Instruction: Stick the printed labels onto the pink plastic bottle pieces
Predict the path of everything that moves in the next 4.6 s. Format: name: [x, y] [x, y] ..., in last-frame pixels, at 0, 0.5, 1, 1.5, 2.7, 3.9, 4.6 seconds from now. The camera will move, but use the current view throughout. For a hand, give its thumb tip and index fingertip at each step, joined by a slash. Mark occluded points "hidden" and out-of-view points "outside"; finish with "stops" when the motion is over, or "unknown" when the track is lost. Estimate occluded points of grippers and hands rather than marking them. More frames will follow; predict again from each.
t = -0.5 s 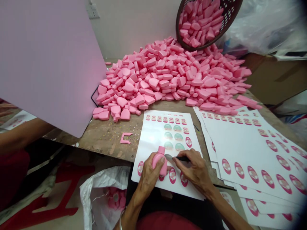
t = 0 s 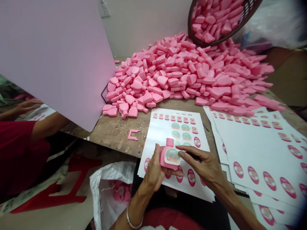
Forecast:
pink plastic bottle: hidden hidden hidden hidden [161, 99] [169, 145] [169, 146]
black tweezers: [190, 153] [189, 154] [187, 153] [185, 145] [170, 112] [189, 142] [186, 143]
left hand: [158, 144]/[175, 147] [157, 143]/[175, 146] [163, 145]/[174, 147] [179, 161]/[179, 154] [142, 161]/[144, 164] [174, 142]/[173, 142] [174, 141]/[173, 142]
right hand: [180, 152]/[176, 148] [178, 153]/[174, 149] [177, 152]/[173, 149] [172, 153]/[177, 133] [161, 97]/[169, 105] [185, 141]/[186, 143] [180, 142]/[184, 143]

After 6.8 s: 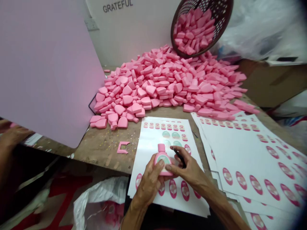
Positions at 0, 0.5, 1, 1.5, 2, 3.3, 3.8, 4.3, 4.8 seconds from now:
pink plastic bottle: [189, 108] [189, 107] [179, 131] [174, 162] [174, 158] [173, 158] [173, 159] [172, 159] [174, 157]
black tweezers: [180, 157] [194, 110] [188, 129] [193, 152] [193, 154] [192, 156] [191, 158] [190, 159] [189, 156]
pale green printed label: hidden [180, 156] [180, 156] [180, 156] [180, 156] [180, 155] [174, 160] [173, 161] [175, 159]
right hand: [168, 167]/[171, 149] [192, 111]/[193, 108] [189, 130]/[183, 128] [190, 150]/[189, 150] [188, 153]/[188, 156] [185, 155]/[189, 156] [180, 156]/[177, 152] [179, 157]/[176, 152] [185, 153]/[183, 143]

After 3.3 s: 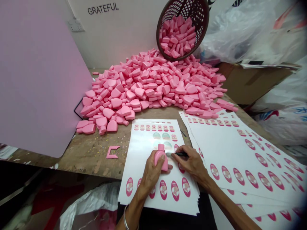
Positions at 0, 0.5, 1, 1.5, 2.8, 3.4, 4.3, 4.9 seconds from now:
pink plastic bottle: [161, 158] [161, 159] [161, 159] [162, 157] hidden [94, 165] stops
pink plastic bottle: [192, 111] [192, 111] [192, 111] [192, 111] [189, 117] [150, 152] [150, 150] [148, 150]
black tweezers: [180, 154] [178, 157] [177, 158] [176, 155] [202, 116] [170, 142] [166, 143] [167, 146]
pale green printed label: [169, 155] [162, 160] [162, 161] [164, 158] hidden [93, 165] stops
pale green printed label: [156, 145] [156, 145] [156, 145] [156, 145] [156, 145] [156, 145] [156, 145] [151, 150]
left hand: [165, 154]/[165, 153] [150, 149]/[166, 151] [150, 149]/[166, 151] [167, 161]/[167, 153] unknown
right hand: [174, 154]/[178, 154] [168, 156]/[165, 152] [167, 156]/[164, 152] [172, 152]/[170, 143] [198, 120]/[196, 118] [167, 141]/[167, 142] [162, 143]/[164, 143] [158, 145]/[156, 142]

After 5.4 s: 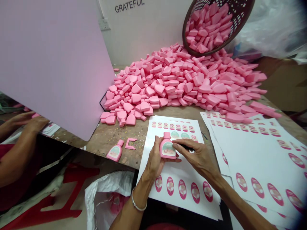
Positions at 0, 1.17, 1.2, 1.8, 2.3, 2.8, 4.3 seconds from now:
pink plastic bottle: [167, 146] [169, 148] [170, 149] [105, 140] [104, 143] stops
pink plastic bottle: [148, 112] [148, 112] [148, 112] [148, 112] [149, 112] [166, 146] [168, 136]
black tweezers: [186, 148] [190, 142] [188, 143] [184, 134] [188, 137] [192, 139] [187, 132]
pale green printed label: [168, 148] [171, 151] [171, 150] [106, 142] [103, 143] stops
left hand: [158, 135]/[172, 137] [170, 144]/[174, 142] [170, 144]/[174, 142] [107, 134]/[108, 136] [124, 137]/[127, 137] [170, 140]/[173, 142] [171, 130]/[172, 132]
right hand: [175, 145]/[172, 142] [174, 145]/[178, 133] [174, 148]/[178, 134] [176, 134]/[177, 132] [149, 108]/[157, 114] [189, 139]/[188, 142] [184, 131]/[184, 134]

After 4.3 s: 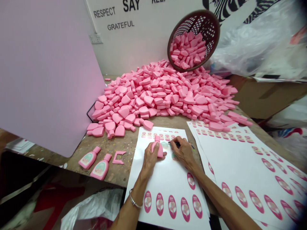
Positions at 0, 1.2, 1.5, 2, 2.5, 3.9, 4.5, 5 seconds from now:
pink plastic bottle: [157, 148] [157, 148] [157, 148] [156, 147] [161, 152] [161, 160] [118, 152] [118, 147]
black tweezers: [175, 142] [173, 143] [176, 140] [179, 140] [177, 152] [180, 142] [211, 129] [232, 129]
pale green printed label: [165, 146] [165, 146] [165, 144] [168, 140] [163, 152] [162, 162] [118, 153] [117, 147]
left hand: [159, 142]/[161, 144] [160, 143]/[160, 143] [159, 143]/[160, 143] [157, 143]/[160, 143] [150, 144]/[165, 145] [165, 162]/[167, 155] [117, 149]/[118, 152] [132, 142]/[130, 138]
right hand: [172, 142]/[172, 145] [168, 143]/[171, 144] [171, 142]/[173, 141] [172, 139]/[174, 142] [168, 151]/[165, 147] [165, 148]/[170, 135] [202, 129]/[206, 128] [220, 134]/[222, 132]

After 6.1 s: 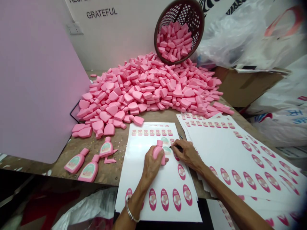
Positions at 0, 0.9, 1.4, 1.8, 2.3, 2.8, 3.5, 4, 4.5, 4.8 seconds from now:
pink plastic bottle: [159, 153] [157, 153] [155, 155] [155, 154] [155, 154] [155, 154] [145, 160] [111, 161] stops
pink plastic bottle: [138, 120] [138, 120] [138, 120] [138, 120] [138, 120] [138, 120] [138, 120] [137, 121] [139, 158] [146, 162]
black tweezers: [177, 148] [183, 146] [174, 152] [173, 151] [174, 151] [173, 150] [157, 155] [142, 120] [150, 163] [185, 146]
pale green printed label: [166, 151] [169, 148] [158, 156] [158, 156] [157, 156] [157, 156] [146, 161] [111, 161] [108, 161] [108, 161]
left hand: [166, 148]/[163, 150] [162, 148]/[161, 148] [146, 144]/[161, 146] [144, 144]/[161, 145] [145, 144]/[162, 145] [161, 156]/[162, 148] [140, 156]/[148, 154] [109, 157]/[112, 154] [140, 153]/[139, 151] [152, 156]/[149, 157]
right hand: [173, 146]/[173, 149] [174, 144]/[178, 146] [163, 150]/[160, 147] [163, 151]/[161, 148] [162, 151]/[160, 147] [163, 148]/[161, 144] [147, 164]/[149, 146] [137, 126]/[141, 117] [142, 170]/[144, 159] [179, 145]/[178, 145]

